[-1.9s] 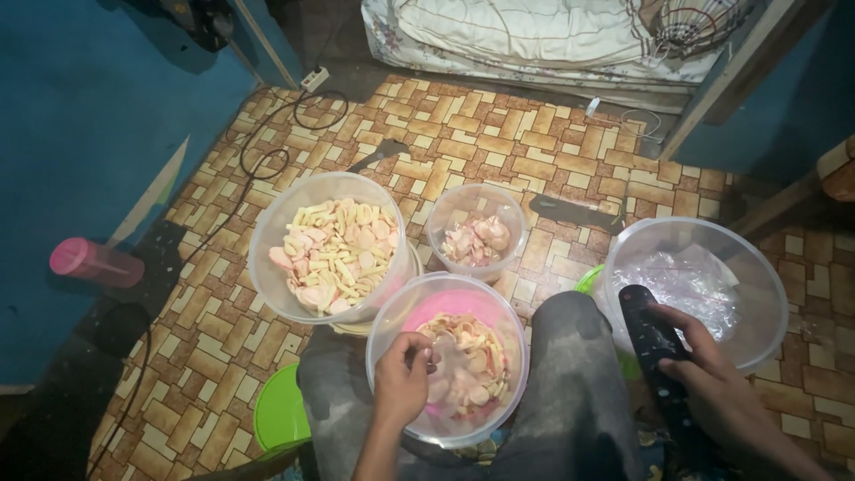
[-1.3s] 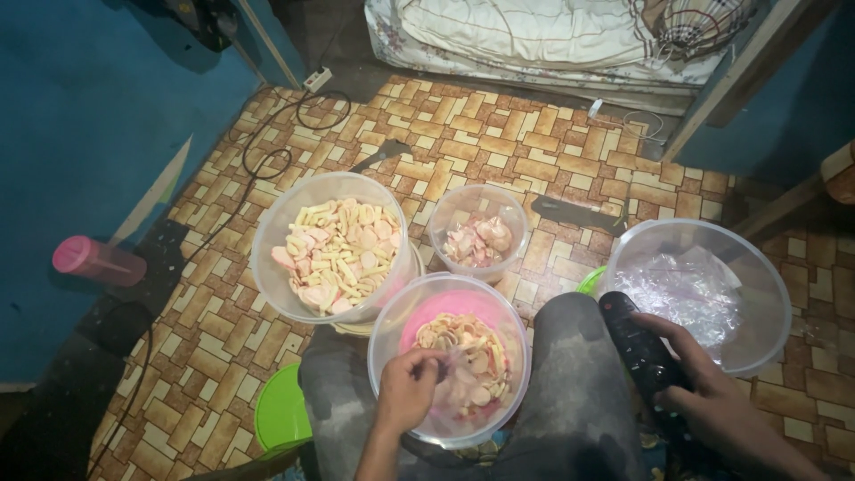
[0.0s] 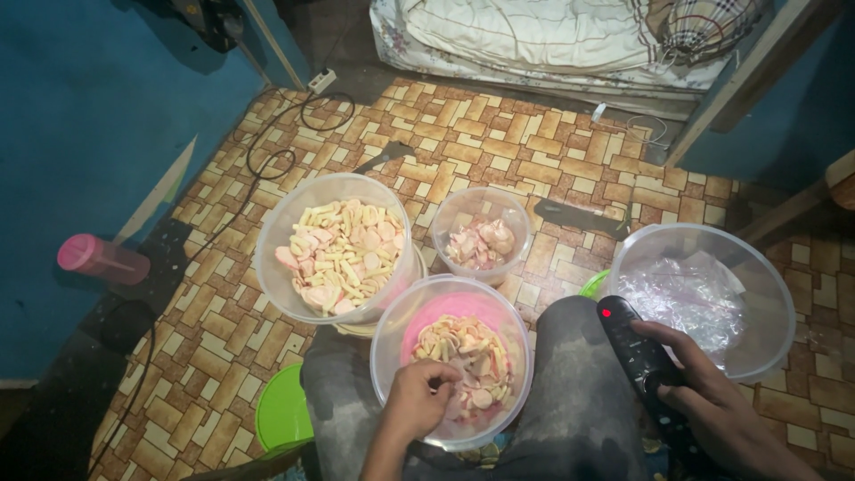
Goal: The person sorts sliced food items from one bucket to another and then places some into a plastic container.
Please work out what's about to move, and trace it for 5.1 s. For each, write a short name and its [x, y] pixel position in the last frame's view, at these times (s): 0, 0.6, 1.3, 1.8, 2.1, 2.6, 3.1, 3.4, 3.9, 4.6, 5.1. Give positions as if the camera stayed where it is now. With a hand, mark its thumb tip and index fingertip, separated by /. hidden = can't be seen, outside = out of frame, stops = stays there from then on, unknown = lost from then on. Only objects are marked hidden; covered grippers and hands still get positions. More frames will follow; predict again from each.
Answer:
small clear plastic bag: [466, 379] [450, 371] [440, 362] [437, 361] [434, 359] [438, 365] stops
left hand: [448, 384]/[461, 379] [424, 376]/[449, 370] [420, 378]/[439, 370] [424, 387]/[436, 367] [416, 380]/[425, 370] [429, 382]/[425, 384] [427, 385]/[434, 382] [428, 385]/[434, 383] [426, 384]/[433, 381] [433, 380]/[430, 380] [426, 375]/[427, 368]

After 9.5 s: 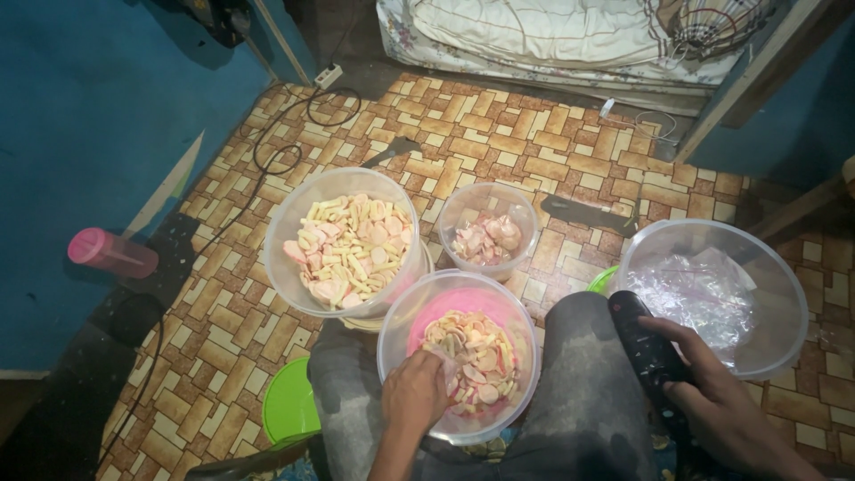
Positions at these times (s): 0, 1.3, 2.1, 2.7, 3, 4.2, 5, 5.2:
black remote control: [655, 361] [648, 364] [643, 368] [643, 369] [644, 369] [625, 394] stops
small clear plastic bag: [446, 362] [444, 362] [445, 363] [445, 364] [447, 359] [398, 352] stops
left hand: [438, 372]/[439, 371] [433, 378]/[442, 370] [434, 380]/[440, 373] [433, 378]/[440, 372] [438, 380]/[444, 374] [390, 364]/[387, 362] stops
right hand: [671, 387]/[644, 324] [668, 392]/[637, 329] [664, 395]/[631, 334] [665, 397]/[629, 334] [665, 398]/[631, 333] [639, 428]/[616, 365] stops

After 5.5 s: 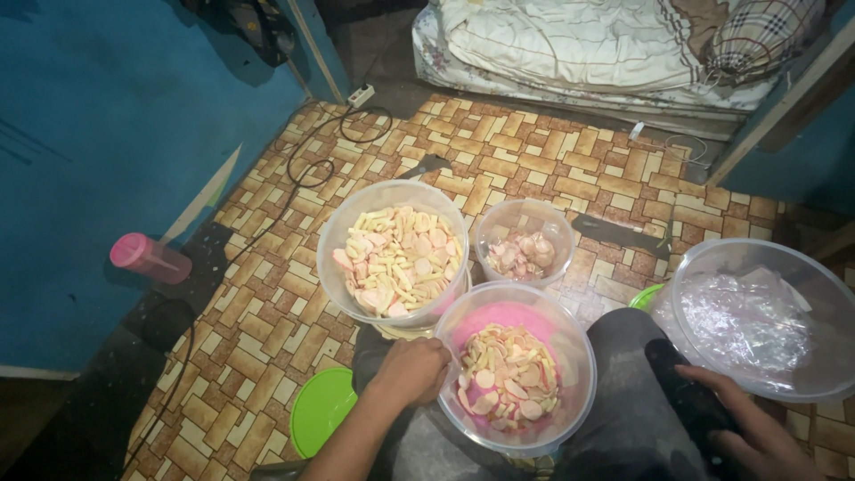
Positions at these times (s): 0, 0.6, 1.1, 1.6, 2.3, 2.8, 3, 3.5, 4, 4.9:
black remote control: [692, 401] [683, 406] [693, 401] [686, 404] [710, 391] [690, 401] [690, 400] [699, 396] [701, 395] [720, 414]
left hand: [445, 367]/[437, 368] [444, 367]/[436, 367] [444, 368]/[438, 368] [444, 368]/[438, 367] [444, 367]/[437, 367] [446, 368]/[438, 366] [445, 368]/[438, 366] [445, 369]/[438, 367] [446, 369]/[439, 367] [442, 382]/[452, 376]
right hand: [707, 436]/[679, 367] [702, 440]/[671, 374] [708, 432]/[680, 364] [702, 437]/[674, 372] [720, 420]/[705, 355] [707, 435]/[677, 367] [707, 433]/[677, 368] [711, 425]/[689, 360] [709, 417]/[692, 359] [722, 436]/[713, 380]

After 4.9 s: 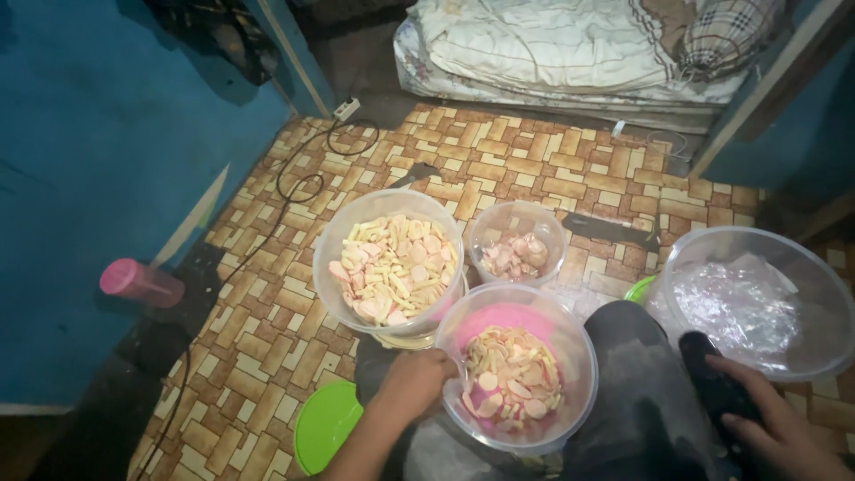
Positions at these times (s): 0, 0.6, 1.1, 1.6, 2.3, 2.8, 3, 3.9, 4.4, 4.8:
small clear plastic bag: [458, 365] [475, 373] [465, 365] [453, 360] [457, 358] [458, 357] [458, 356] [468, 363] [467, 363] [474, 362]
first handful of food slices: hidden hidden hidden hidden hidden hidden hidden [471, 343] [477, 361] [474, 352]
left hand: [446, 383]/[455, 377] [449, 374]/[467, 367] [459, 379]/[463, 374] [439, 358]/[445, 349] [441, 350]/[447, 343] [442, 353]/[447, 343] [442, 350]/[446, 340] [456, 363]/[462, 358] [456, 361]/[460, 353] [463, 365]/[469, 355]
right hand: [723, 415]/[710, 361] outside [457, 398]/[467, 348] [492, 329]/[485, 331] [516, 399]/[509, 387] [507, 404]/[502, 400] [515, 387]/[505, 379] [466, 356]/[466, 350] [478, 375]/[470, 366] [473, 366]/[472, 339]

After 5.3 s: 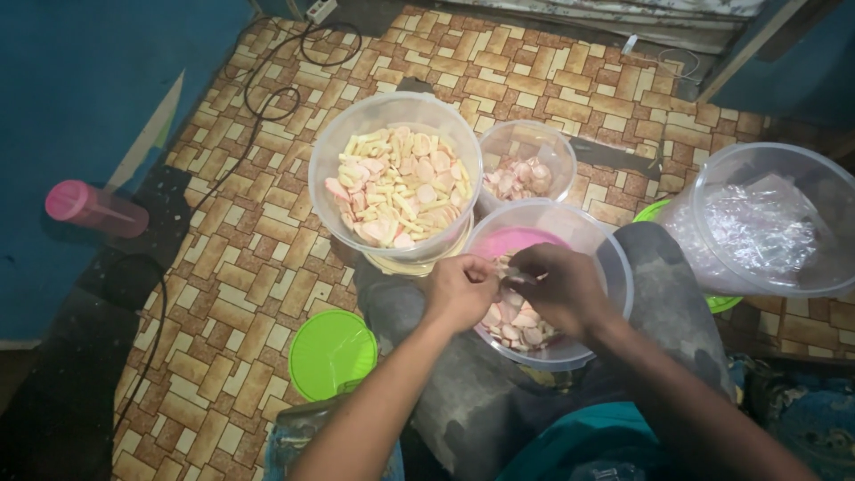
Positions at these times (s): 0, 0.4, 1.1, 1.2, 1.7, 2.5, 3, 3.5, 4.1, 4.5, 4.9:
small clear plastic bag: [504, 281] [503, 280] [507, 292] [506, 295] [507, 289] [501, 289] [483, 280] [492, 297] [501, 301] stops
second handful of food slices: hidden hidden hidden hidden hidden hidden hidden hidden [564, 294] [540, 270] [525, 278]
left hand: [493, 280]/[496, 275] [491, 279]/[492, 275] [493, 284]/[499, 282] [494, 287]/[499, 286] [493, 291]/[493, 288] [492, 280]/[492, 270] [475, 269]/[480, 265] [486, 285]/[489, 281] stops
right hand: [511, 285]/[509, 260] [518, 275]/[511, 281] [530, 324]/[510, 304] [528, 334]/[506, 304] [537, 286]/[533, 250] [550, 247]/[533, 229] [533, 326]/[522, 313] [548, 342]/[540, 318] [546, 289]/[543, 276] [522, 292]/[526, 260] [509, 289]/[504, 268]

